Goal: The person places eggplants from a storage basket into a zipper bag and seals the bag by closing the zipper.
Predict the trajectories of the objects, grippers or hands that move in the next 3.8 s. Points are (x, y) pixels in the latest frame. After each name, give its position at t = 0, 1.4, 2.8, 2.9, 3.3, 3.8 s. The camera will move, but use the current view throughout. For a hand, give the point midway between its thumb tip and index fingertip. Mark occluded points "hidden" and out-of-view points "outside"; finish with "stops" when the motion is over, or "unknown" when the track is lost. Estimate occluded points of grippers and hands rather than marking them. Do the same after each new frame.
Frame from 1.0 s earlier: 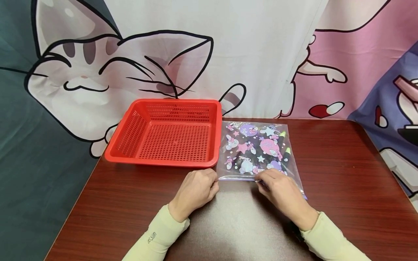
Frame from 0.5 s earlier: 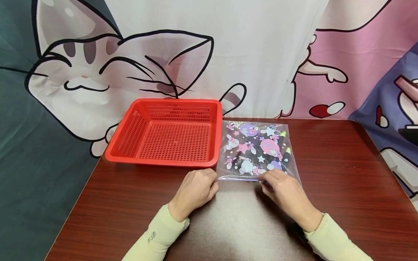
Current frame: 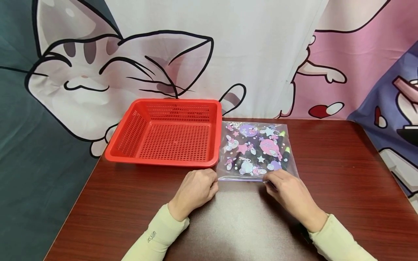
right hand: (267, 184) (279, 184) (294, 185) (295, 186) (300, 188) (301, 190)

